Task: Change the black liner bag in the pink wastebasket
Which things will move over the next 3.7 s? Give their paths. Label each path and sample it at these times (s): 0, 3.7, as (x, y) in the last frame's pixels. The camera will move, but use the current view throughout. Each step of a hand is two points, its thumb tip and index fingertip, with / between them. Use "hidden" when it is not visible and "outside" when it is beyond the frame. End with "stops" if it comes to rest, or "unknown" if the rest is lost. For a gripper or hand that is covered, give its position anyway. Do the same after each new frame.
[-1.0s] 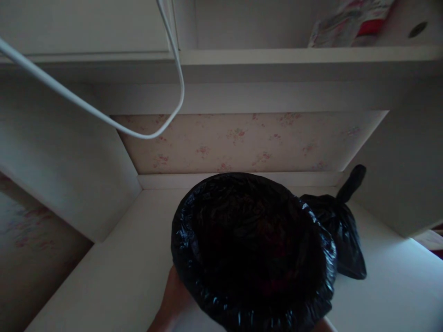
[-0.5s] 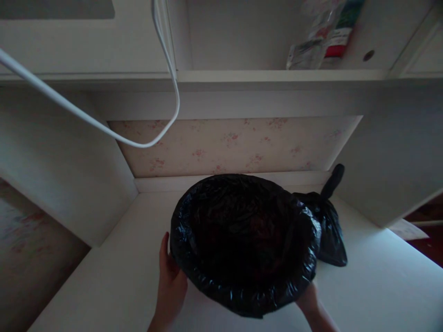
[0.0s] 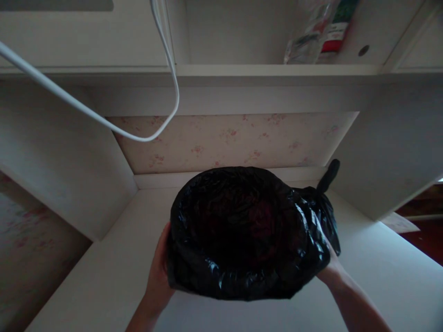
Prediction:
pink plastic wastebasket: (239, 235) (241, 247)
empty black liner bag: (244, 235) (149, 224)
left hand: (184, 249)/(169, 223) (175, 282)/(179, 248)
right hand: (300, 244)/(290, 214) (279, 268)/(274, 267)

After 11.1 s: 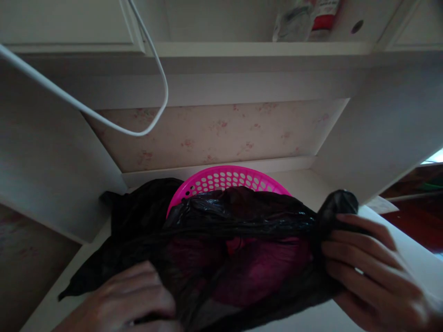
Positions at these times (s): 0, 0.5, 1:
right hand: (330, 270)/(321, 273) (306, 252)/(313, 271) (323, 227)/(329, 201)

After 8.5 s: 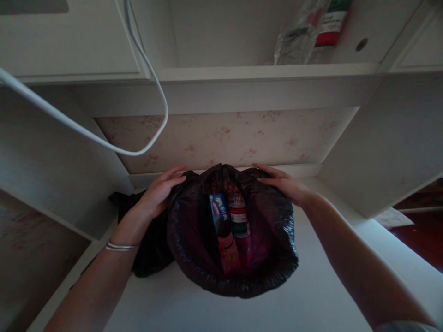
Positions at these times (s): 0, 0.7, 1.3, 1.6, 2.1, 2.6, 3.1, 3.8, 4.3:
black bag with trash inside: (232, 231) (232, 232) (229, 237) (226, 228) (223, 216) (223, 216) (221, 211) (228, 219) (222, 221)
left hand: (188, 177)/(187, 165) (172, 221)/(177, 214) (156, 247)/(159, 247) (158, 229)/(160, 230) (139, 217)/(132, 215) (168, 209)/(166, 193) (153, 177)/(157, 176) (204, 197)/(205, 184) (192, 206)/(193, 198)
right hand: (255, 179)/(252, 165) (285, 203)/(273, 195) (312, 228)/(306, 216) (306, 218)/(301, 217) (306, 199)/(304, 178) (287, 202)/(279, 186) (296, 175)/(296, 170) (245, 219)/(237, 188) (221, 201)/(219, 206)

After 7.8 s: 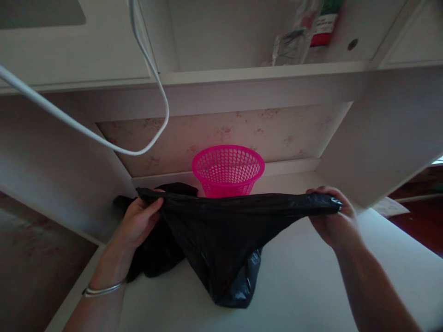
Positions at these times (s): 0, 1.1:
left hand: (163, 201)/(159, 192) (134, 208)/(142, 186)
right hand: (311, 204)/(320, 193) (354, 204)/(341, 174)

